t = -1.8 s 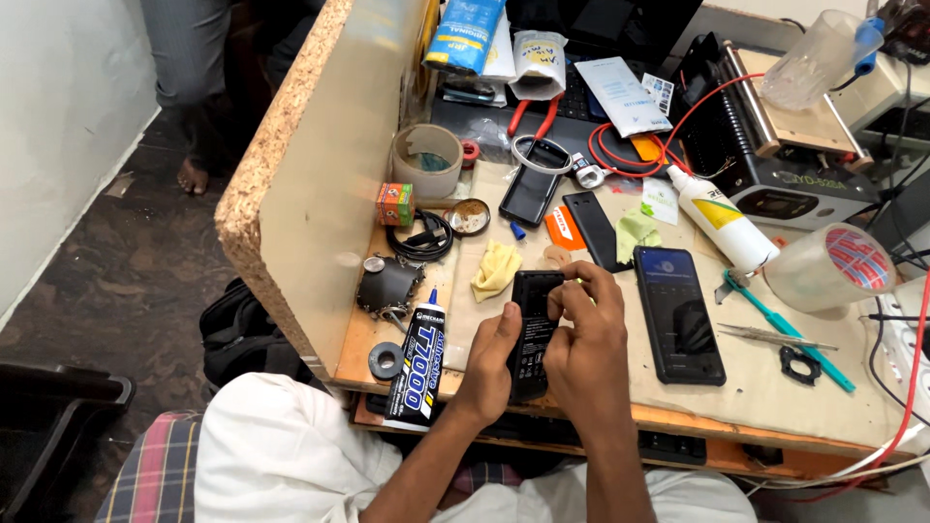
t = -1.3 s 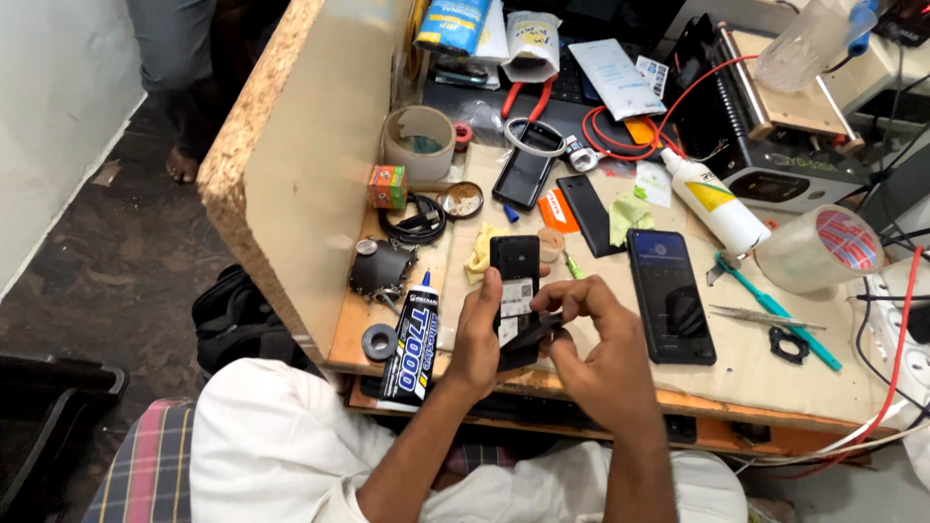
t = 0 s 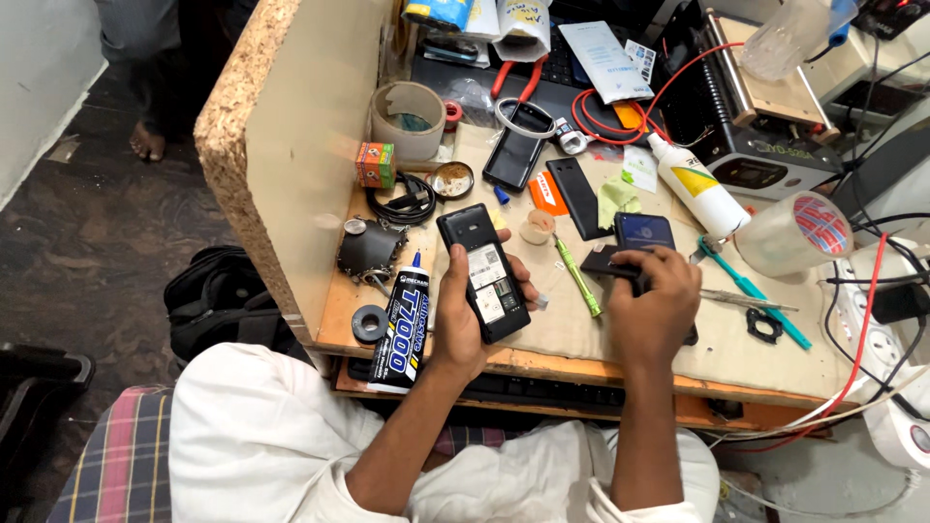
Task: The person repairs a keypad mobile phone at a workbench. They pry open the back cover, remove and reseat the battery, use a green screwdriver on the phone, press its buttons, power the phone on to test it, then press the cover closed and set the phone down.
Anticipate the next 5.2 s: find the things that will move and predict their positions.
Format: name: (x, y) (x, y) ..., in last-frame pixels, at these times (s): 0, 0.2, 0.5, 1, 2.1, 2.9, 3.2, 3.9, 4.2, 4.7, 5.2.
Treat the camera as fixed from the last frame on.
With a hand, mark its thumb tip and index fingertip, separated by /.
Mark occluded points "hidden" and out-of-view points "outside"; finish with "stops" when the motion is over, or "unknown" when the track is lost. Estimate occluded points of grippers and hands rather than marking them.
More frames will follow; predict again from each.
black keypad phone: (484, 273) (494, 271) (500, 269) (532, 301) (554, 303) (554, 303) (554, 303) (554, 303) (550, 304) (544, 304) (539, 305)
green screwdriver: (577, 276) (577, 276) (577, 276) (664, 274) (682, 334) (687, 342) (686, 351) (628, 346) (574, 331) (493, 320) (458, 323)
left hand: (452, 248)/(506, 234) (462, 250)/(503, 233) (508, 278)/(508, 262) (533, 330)/(495, 262) (550, 326)/(551, 309) (551, 334)/(551, 320) (546, 347)/(547, 337) (528, 348)/(532, 324) (503, 335)/(507, 251) stops
right hand: (623, 278)/(619, 260) (612, 298)/(612, 268) (595, 298)/(610, 283) (631, 298)/(640, 295) (671, 343)/(679, 326) (674, 352)/(686, 336) (670, 361)/(678, 337) (611, 338)/(620, 323) (575, 307)/(580, 297) (543, 304)/(548, 292) (529, 301)/(536, 286)

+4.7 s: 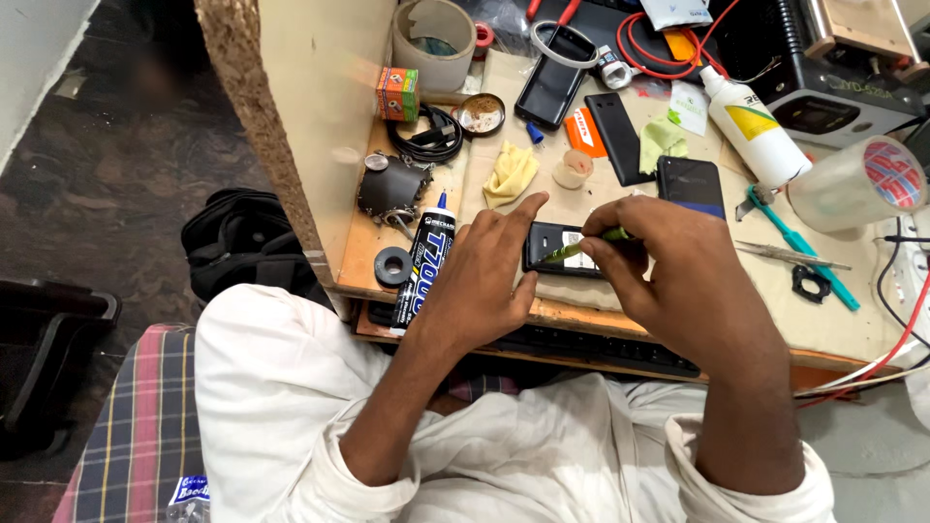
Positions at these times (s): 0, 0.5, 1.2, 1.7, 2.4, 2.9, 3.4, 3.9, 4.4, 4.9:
black keypad phone: (580, 251) (575, 252) (554, 248) (583, 253) (583, 253) (583, 253) (583, 253) (583, 253) (577, 253) (568, 251)
green screwdriver: (584, 244) (570, 243) (560, 250) (627, 226) (647, 238) (644, 248) (637, 251) (593, 255) (580, 252) (569, 246)
left hand: (532, 281)/(538, 190) (531, 281)/(536, 193) (531, 280)/(532, 192) (539, 253)/(535, 235) (544, 256)/(541, 247) (545, 265)/(543, 256) (543, 270)/(541, 260) (531, 273)/(528, 263) (530, 286)/(531, 222) (532, 283)/(532, 208)
right hand: (586, 249)/(592, 235) (571, 245)/(580, 229) (552, 253)/(566, 238) (660, 212)/(662, 208) (681, 231)/(684, 223) (669, 244)/(674, 234) (658, 248)/(665, 238) (601, 261)/(613, 245) (585, 256)/(590, 239) (567, 253)/(577, 235)

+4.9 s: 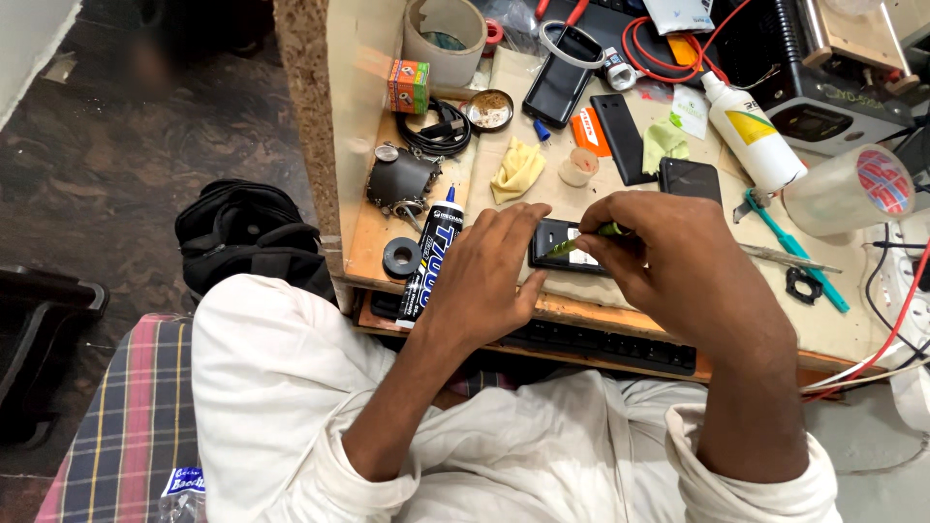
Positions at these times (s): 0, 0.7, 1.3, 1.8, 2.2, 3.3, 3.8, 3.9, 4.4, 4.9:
black keypad phone: (575, 247) (565, 247) (558, 243) hidden hidden (565, 212) (639, 216) (657, 226) (681, 253) (683, 257)
green screwdriver: (581, 240) (571, 231) hidden hidden hidden hidden (643, 250) (693, 273) (752, 294) (746, 284)
left hand: (540, 277)/(542, 202) (542, 273)/(537, 190) (539, 278)/(527, 206) (537, 281)/(535, 205) (544, 276)/(547, 199) (548, 184)/(575, 154) (648, 231)/(680, 164) (677, 235)/(694, 174) (710, 247)/(718, 179) (723, 253)/(734, 184)
right hand: (579, 247)/(589, 229) (550, 239)/(572, 217) (566, 245)/(574, 206) (577, 276)/(578, 257) (578, 273)/(581, 251) (596, 231)/(585, 225) (661, 245)/(662, 228) (695, 258)/(704, 236) (749, 300)/(763, 277) (740, 294)/(753, 270)

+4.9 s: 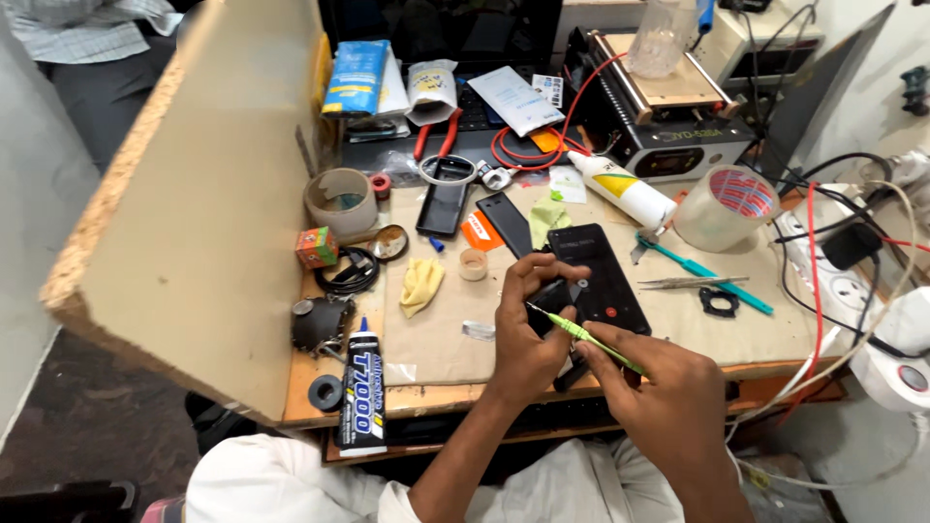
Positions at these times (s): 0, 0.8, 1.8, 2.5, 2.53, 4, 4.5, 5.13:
black keypad phone: (554, 323) (532, 284) (542, 285) (553, 289) (553, 290) (539, 286) (450, 302) (426, 326)
green screwdriver: (587, 337) (606, 334) (577, 317) (594, 323) (594, 324) (573, 330) (570, 297) (505, 314)
left hand: (576, 311)/(554, 257) (559, 284)/(562, 247) (563, 279)/(568, 255) (576, 281)/(575, 260) (576, 281)/(575, 260) (563, 276)/(562, 252) (437, 250)/(434, 236) (422, 305)/(381, 282)
right hand: (584, 347)/(589, 323) (599, 341)/(611, 318) (583, 339)/(592, 316) (596, 333)/(603, 314) (596, 333)/(603, 316) (565, 333)/(573, 327) (558, 309)/(565, 287) (490, 313)/(501, 300)

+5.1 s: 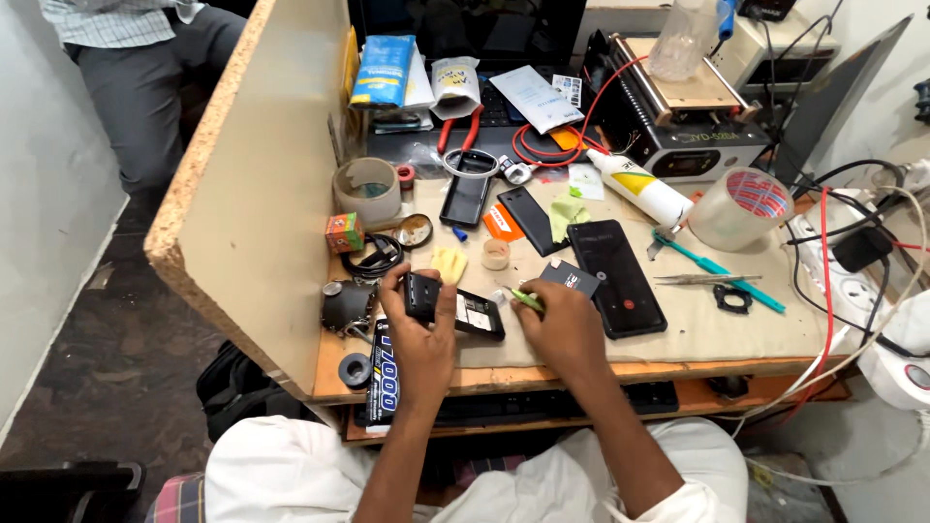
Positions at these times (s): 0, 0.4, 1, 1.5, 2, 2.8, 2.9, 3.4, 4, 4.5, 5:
black keypad phone: (455, 308) (480, 313) (502, 319) stops
green screwdriver: (529, 301) (537, 262) (577, 281) (582, 299) (549, 331) (551, 339) (550, 338) (540, 343) (621, 324) (571, 300) (548, 304)
left hand: (452, 288)/(412, 265) (500, 341)/(437, 277) (507, 344)/(442, 291) (497, 352)/(454, 301) (487, 352)/(454, 300) (485, 351)/(450, 299) (485, 352)/(452, 300) (487, 352)/(452, 300) (508, 356)/(497, 325) (511, 353)/(503, 332) (511, 350)/(505, 334)
right hand: (515, 299)/(525, 288) (529, 271)/(535, 259) (567, 284)/(574, 276) (563, 311)/(563, 309) (527, 339)/(524, 335) (526, 346)/(522, 337) (526, 345)/(521, 335) (525, 349)/(520, 336) (625, 333)/(616, 302) (560, 309)/(567, 282) (539, 313)/(568, 258)

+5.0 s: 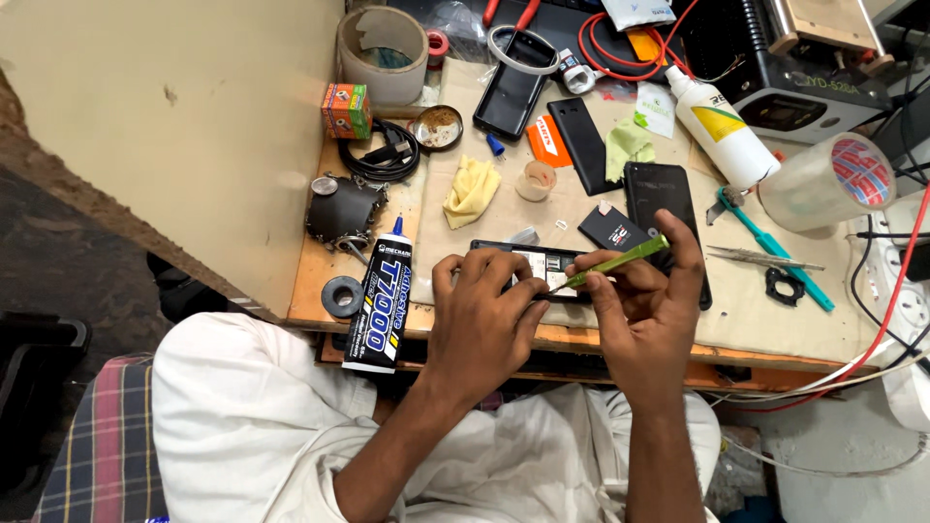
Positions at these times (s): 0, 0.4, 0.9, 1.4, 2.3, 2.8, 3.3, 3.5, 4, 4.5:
green screwdriver: (609, 266) (607, 263) (602, 269) (596, 268) (582, 283) (593, 273) (599, 286) (586, 288) (586, 287) (632, 211)
left hand: (544, 310)/(541, 289) (543, 308)/(540, 290) (544, 309)/(544, 274) (539, 309)/(526, 236) stops
right hand: (592, 274)/(656, 213) (590, 274)/(647, 214) (571, 275)/(611, 223) (574, 264)/(602, 248) (567, 290)/(591, 255) (563, 277)/(610, 243) (569, 294)/(609, 263) (564, 294)/(595, 268) (575, 291)/(603, 265) (599, 214)/(617, 167)

